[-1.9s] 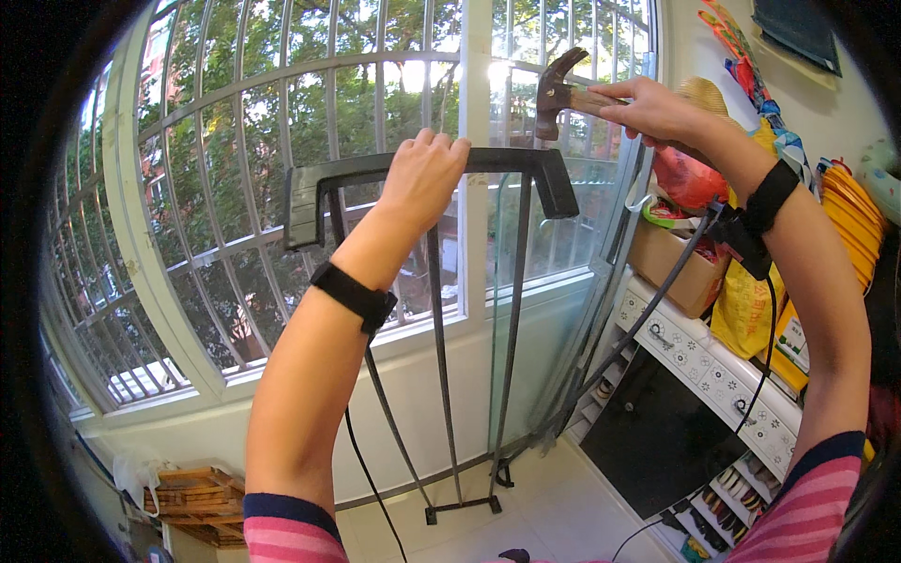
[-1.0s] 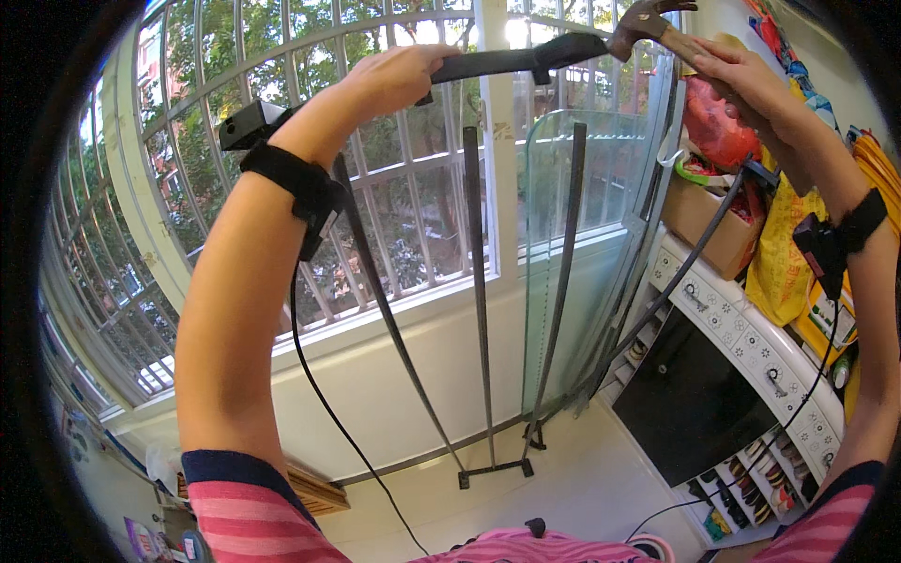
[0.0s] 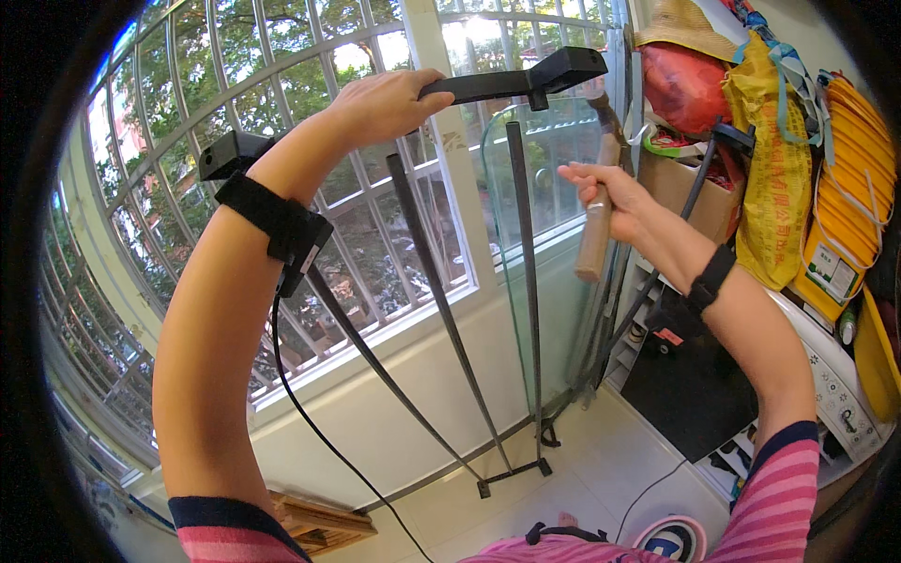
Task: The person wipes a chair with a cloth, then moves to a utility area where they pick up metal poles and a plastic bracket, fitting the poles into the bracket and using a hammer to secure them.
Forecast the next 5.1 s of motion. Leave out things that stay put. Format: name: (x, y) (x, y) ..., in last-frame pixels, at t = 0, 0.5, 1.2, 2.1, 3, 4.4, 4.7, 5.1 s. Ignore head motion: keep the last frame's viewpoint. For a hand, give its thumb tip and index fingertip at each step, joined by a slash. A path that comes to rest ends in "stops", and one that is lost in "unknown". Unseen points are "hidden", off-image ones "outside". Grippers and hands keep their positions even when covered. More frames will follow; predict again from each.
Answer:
claw hammer with wooden handle: (602, 183) (551, 186) (552, 191) (570, 193) (624, 31) (599, 31) (556, 85) (482, 101)
black plastic bracket: (408, 96) (388, 106) (378, 120) (376, 126) (384, 113) (390, 128) (391, 128) (387, 135)
left hand: (450, 96)/(432, 87) (426, 105)/(411, 100) (411, 117)/(398, 104) (413, 130)/(402, 102) (417, 122)/(408, 92) (420, 133)/(415, 103) (425, 136)/(420, 103) (424, 141)/(405, 99)
right hand: (570, 166)/(569, 172) (522, 168)/(531, 181) (523, 171)/(531, 186) (542, 169)/(544, 179) (599, 37)/(614, 28) (567, 44)/(580, 47) (516, 82)/(540, 82) (433, 89)/(432, 66)

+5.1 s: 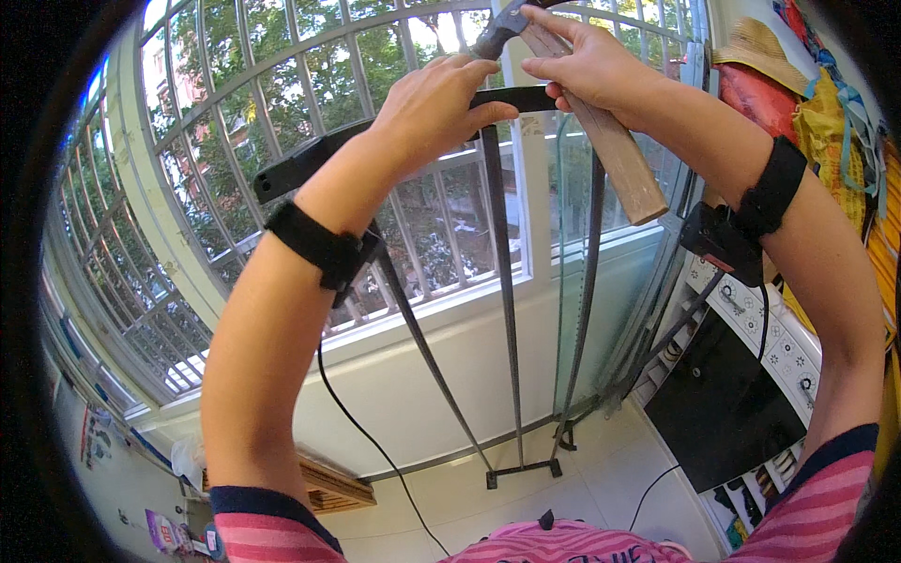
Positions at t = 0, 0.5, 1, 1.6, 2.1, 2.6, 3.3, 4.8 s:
claw hammer with wooden handle: (574, 87) (558, 80) (540, 84) (560, 79) (571, 79) (571, 81) (563, 81) (610, 40)
black plastic bracket: (472, 104) (469, 106) (467, 106) (486, 90) stops
left hand: (510, 116)/(494, 72) (466, 204)/(447, 179) (506, 140)/(491, 134) (494, 135)/(496, 115) (513, 129)/(515, 117) (518, 128)/(522, 116) (506, 120)/(510, 119) (494, 133)/(498, 114)
right hand: (527, 66)/(525, 43) (523, 92)/(495, 50) (514, 114)/(481, 79) (528, 99)/(504, 76) (533, 93)/(516, 70) (527, 94)/(508, 72) (531, 98)/(507, 73) (565, 43)/outside

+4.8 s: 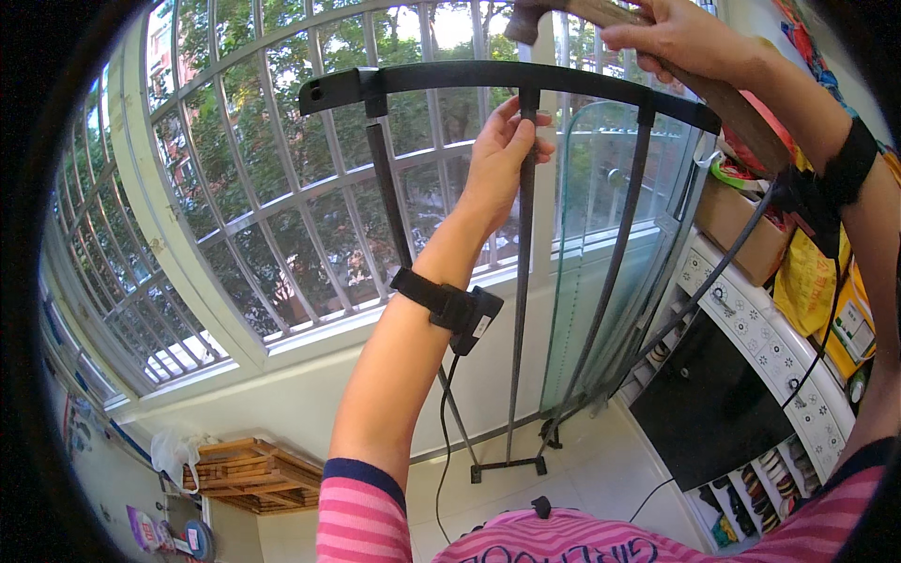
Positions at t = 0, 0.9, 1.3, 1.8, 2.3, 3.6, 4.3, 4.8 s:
claw hammer with wooden handle: (655, 45) (592, 35) (495, 54) (491, 65) (503, 62) (556, 42) (627, 23) (670, 49)
black plastic bracket: (528, 76) (528, 76) (526, 78) (523, 78) (526, 77) (509, 79) stops
dark metal pole: (422, 310) (422, 310) (413, 304) (413, 302) (412, 295) (407, 291) (421, 286) (416, 287)
left hand: (527, 119)/(528, 102) (385, 154)/(355, 138) (395, 127)/(400, 116) (394, 131)/(399, 117) (366, 115)/(396, 106) stops
right hand: (616, 41)/outside (532, 27)/(502, 12) (447, 85)/(431, 58) (452, 87)/(420, 67) (469, 88)/(433, 74) (470, 31)/outside (530, 15)/outside (605, 42)/outside

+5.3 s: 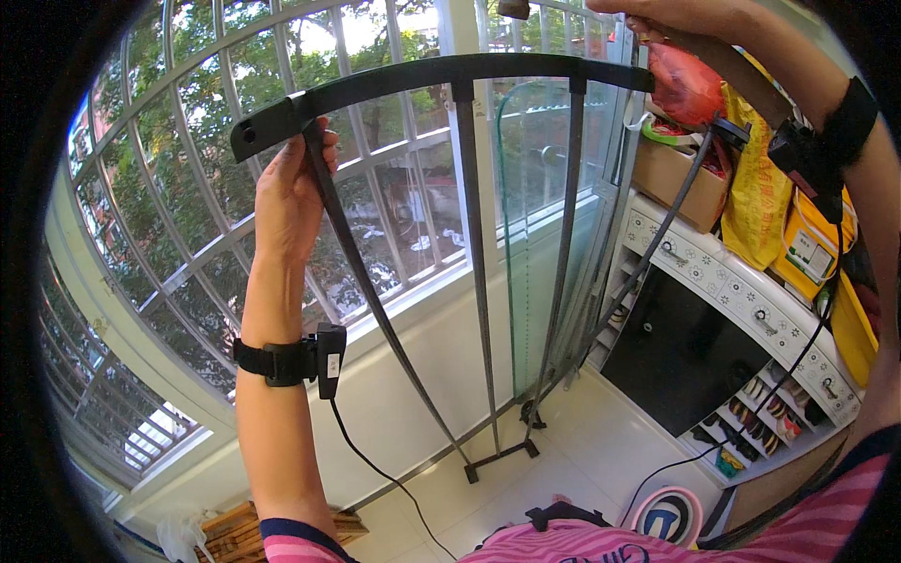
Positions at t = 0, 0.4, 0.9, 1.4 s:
claw hammer with wooden handle: (664, 25) (678, 46) (619, 26) (582, 27)
right hand: (598, 7)/outside (634, 44)/(616, 4) (551, 20)/outside (520, 17)/outside

